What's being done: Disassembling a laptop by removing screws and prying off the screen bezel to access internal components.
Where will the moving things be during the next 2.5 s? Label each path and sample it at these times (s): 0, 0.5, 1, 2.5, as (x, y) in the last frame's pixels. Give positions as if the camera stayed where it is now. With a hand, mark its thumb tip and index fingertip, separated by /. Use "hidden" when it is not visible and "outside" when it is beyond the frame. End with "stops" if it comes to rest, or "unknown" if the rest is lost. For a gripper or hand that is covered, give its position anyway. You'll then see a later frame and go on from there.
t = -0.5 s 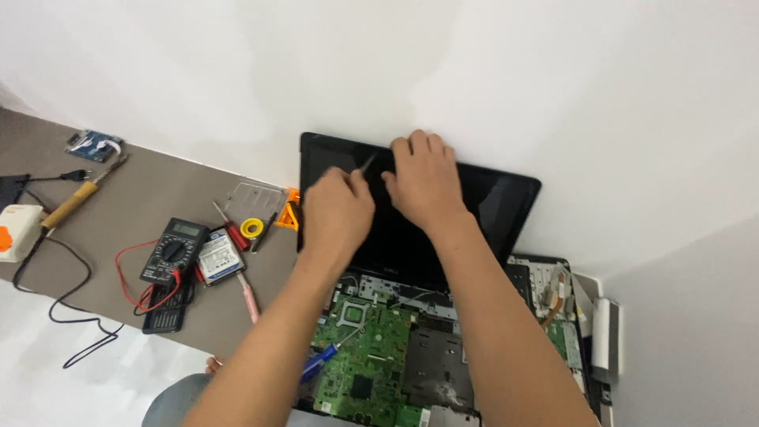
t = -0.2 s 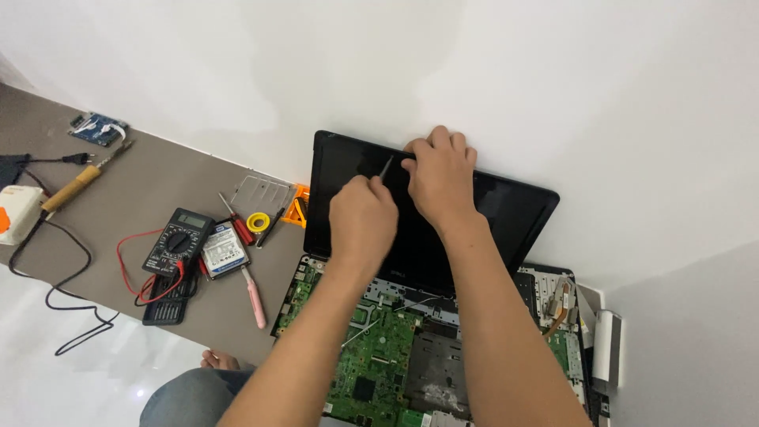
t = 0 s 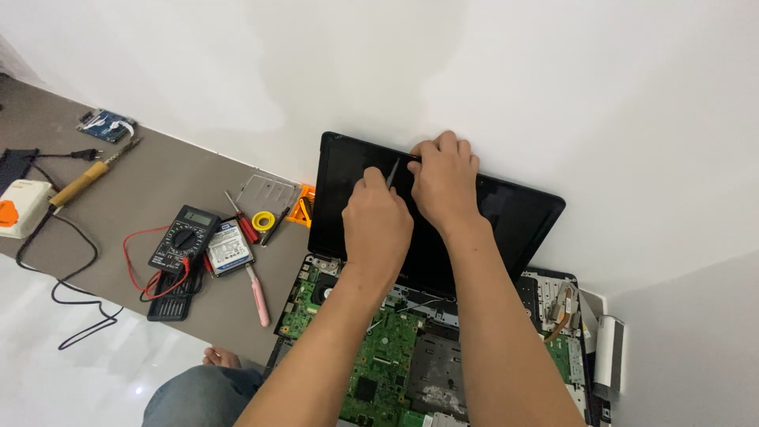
left hand: (387, 193)/(385, 194) (391, 177)/(396, 187) (392, 180)/(395, 170) (392, 190)/(396, 167)

